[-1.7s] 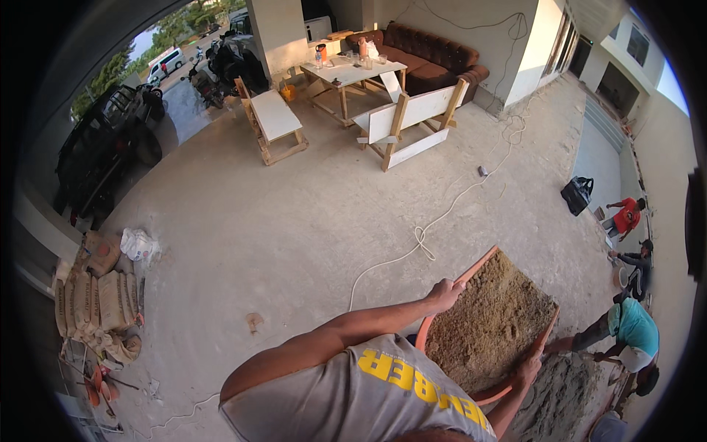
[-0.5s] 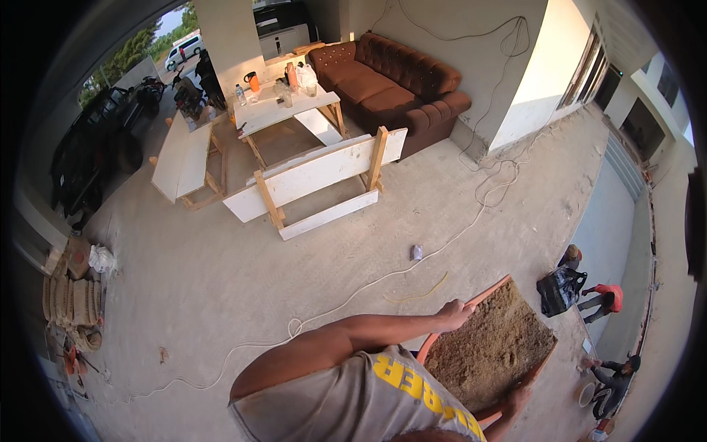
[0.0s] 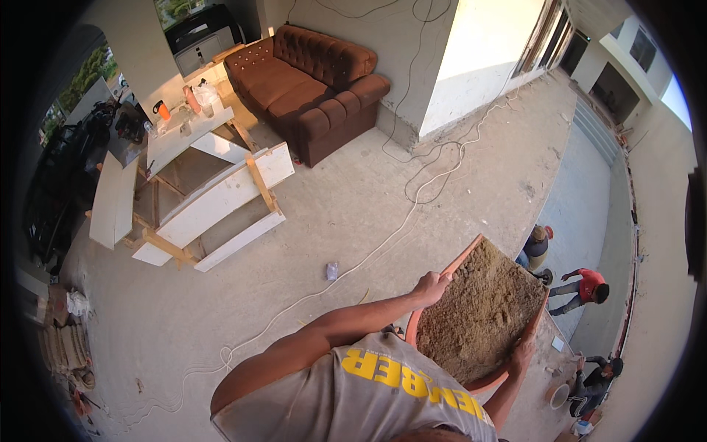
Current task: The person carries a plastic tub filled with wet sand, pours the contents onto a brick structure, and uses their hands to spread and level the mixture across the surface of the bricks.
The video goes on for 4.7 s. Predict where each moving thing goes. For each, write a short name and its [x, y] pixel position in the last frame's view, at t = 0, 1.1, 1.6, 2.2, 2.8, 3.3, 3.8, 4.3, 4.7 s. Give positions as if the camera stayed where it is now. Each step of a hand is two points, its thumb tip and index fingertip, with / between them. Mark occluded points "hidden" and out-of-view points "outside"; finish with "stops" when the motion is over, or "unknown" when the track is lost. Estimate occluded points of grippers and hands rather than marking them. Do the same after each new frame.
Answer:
orange plastic tub: [477, 313] [551, 142] [548, 124] [561, 110] [573, 99] [577, 92] [573, 87] stops
left hand: [450, 276]/[440, 289] [531, 121]/[529, 128] [533, 108]/[531, 113] [547, 96]/[546, 100] [563, 88]/[562, 90] [569, 83]/[568, 85] [564, 79]/[564, 81] [567, 77]/[567, 79] [569, 76]/[569, 78]
right hand: [535, 329]/[517, 345] [579, 151]/[573, 163] [571, 133]/[566, 142] [578, 118]/[575, 124] [588, 108]/[585, 111] [590, 99]/[588, 103] [583, 91]/[582, 94] stops

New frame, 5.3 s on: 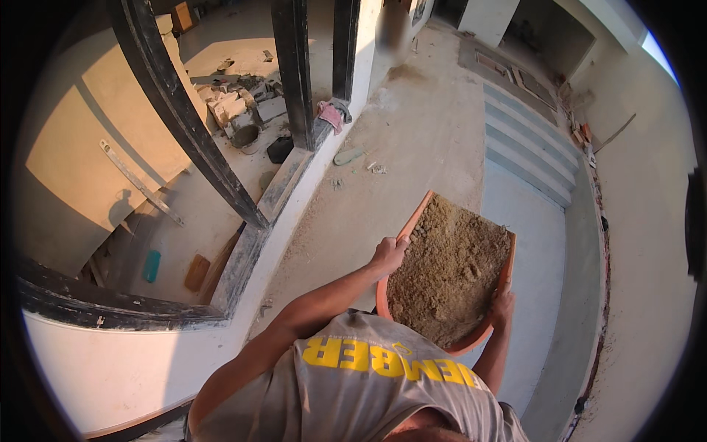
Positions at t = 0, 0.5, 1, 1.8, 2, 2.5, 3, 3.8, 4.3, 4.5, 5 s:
orange plastic tub: [447, 273] [475, 144] [459, 87] [423, 53] [410, 45] [380, 38] [348, 32] [296, 44] [287, 63] [291, 72] [294, 92]
left hand: [408, 235]/[400, 256] [442, 124]/[441, 139] [432, 74]/[431, 83] [402, 49]/[405, 54] [391, 42]/[393, 47] [363, 40]/[368, 44] [338, 37]/[345, 40] [294, 50]/[300, 50] [289, 71]/[295, 69] [290, 84]/[294, 81] [296, 106]/[299, 109]
right hand: [511, 277]/[496, 297] [517, 140]/[514, 157] [491, 85]/[489, 98] [441, 46]/[444, 54] [427, 38]/[430, 46] [390, 29]/[395, 34] [347, 22]/[353, 27] [286, 38]/[292, 40] [271, 63]/[278, 63] [274, 74]/[280, 72] [276, 91]/[281, 90]

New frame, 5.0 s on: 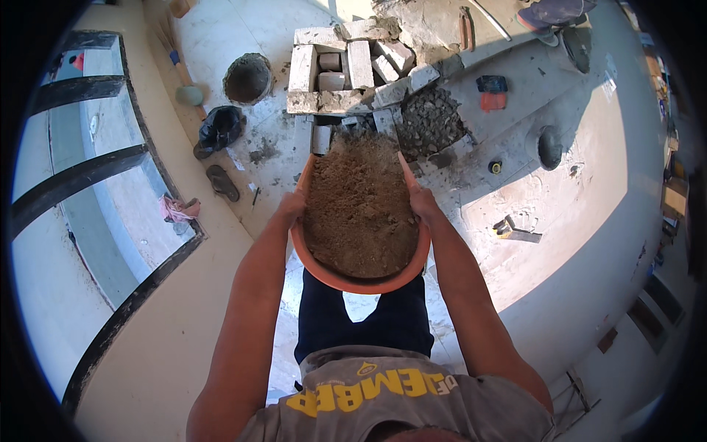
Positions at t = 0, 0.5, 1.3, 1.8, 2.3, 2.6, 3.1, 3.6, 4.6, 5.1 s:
orange plastic tub: [359, 219] [361, 219] [368, 233] [364, 235] [366, 227] [361, 220] [361, 220] [354, 221] [386, 106] [379, 104]
left hand: [304, 199]/[301, 200] [305, 189]/[304, 203] [308, 203]/[312, 219] [303, 206]/[306, 220] [304, 195]/[308, 210] [297, 187]/[301, 201] [299, 190]/[302, 204] [293, 193]/[295, 207] [309, 82]/[312, 88] [304, 80]/[307, 86]
right hand: [412, 183]/[413, 199] [415, 184]/[414, 203] [423, 197]/[425, 211] [421, 198]/[419, 217] [424, 193]/[421, 211] [422, 184]/[420, 202] [421, 189]/[420, 205] [415, 192]/[411, 205] [463, 78]/[457, 81] [454, 70]/[450, 77]

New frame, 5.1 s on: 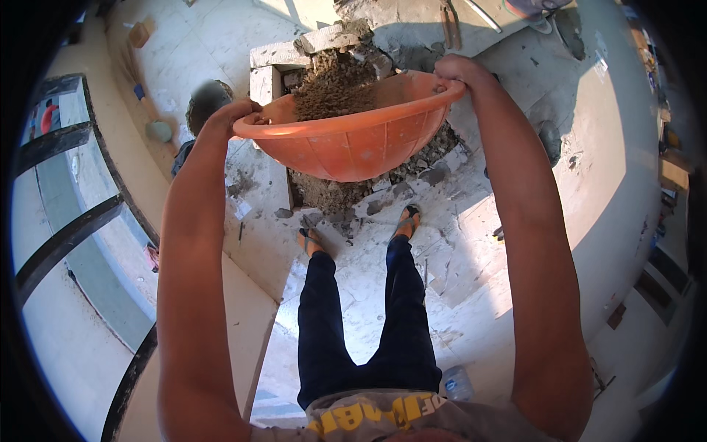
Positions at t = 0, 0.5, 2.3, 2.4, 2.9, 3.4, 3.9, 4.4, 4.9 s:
orange plastic tub: [349, 127] [362, 138] [477, 210] [470, 203] stops
left hand: [260, 108]/[265, 114] [269, 130]/[274, 136] [448, 237]/[441, 235] [431, 234]/[425, 227] [340, 186]/[330, 166] [322, 184]/[305, 174] [317, 183]/[305, 184] [315, 184]/[302, 186] [328, 156]/[316, 151]
right hand: [436, 72]/[431, 81] [449, 90]/[444, 97] [518, 197]/[524, 197] [507, 191]/[514, 191] [384, 198]/[384, 173] [332, 166]/[314, 159] [316, 157]/[306, 152] [345, 168]/[337, 159] [347, 163]/[339, 152]

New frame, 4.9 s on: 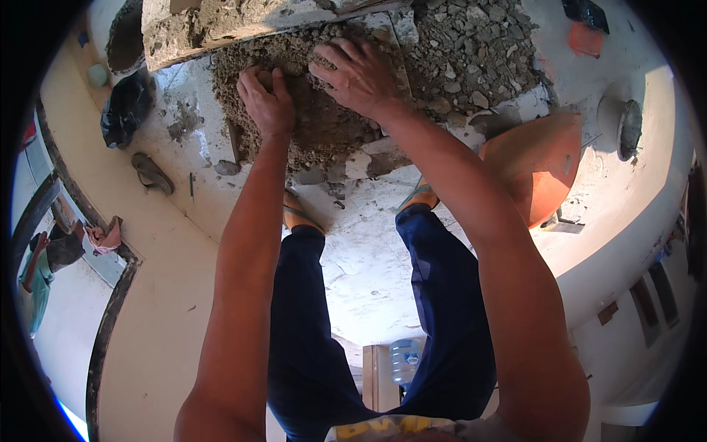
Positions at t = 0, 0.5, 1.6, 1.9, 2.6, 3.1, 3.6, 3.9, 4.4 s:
left hand: [290, 74]/[268, 65] [284, 74]/[284, 54] outside outside [179, 7]/outside [282, 161]/[262, 146] [318, 247]/[309, 225] [380, 267]/[383, 248] [364, 258]/[369, 238]
right hand: [326, 85]/[312, 66] [314, 65]/[318, 45] unknown

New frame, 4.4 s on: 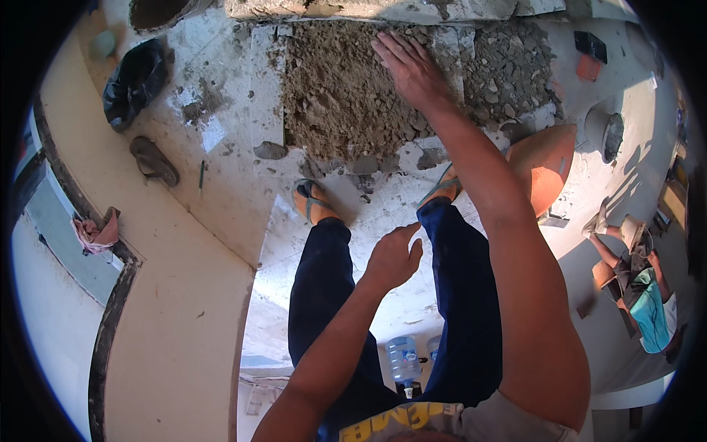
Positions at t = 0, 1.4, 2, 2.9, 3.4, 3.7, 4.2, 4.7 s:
left hand: [418, 244]/[418, 226] [409, 251]/[412, 247] [415, 242]/[416, 237] [422, 241]/[423, 235] [415, 267]/[407, 271] [416, 272]/[413, 271] [425, 266]/[419, 271] [419, 259]/[414, 266]
right hand: [391, 61]/[376, 43] [462, 86]/[458, 63] [522, 78]/[529, 66] [490, 48]/[515, 43] [360, 124]/[382, 89] [317, 125]/[320, 88] [295, 113]/[274, 92] [332, 69]/[318, 41]

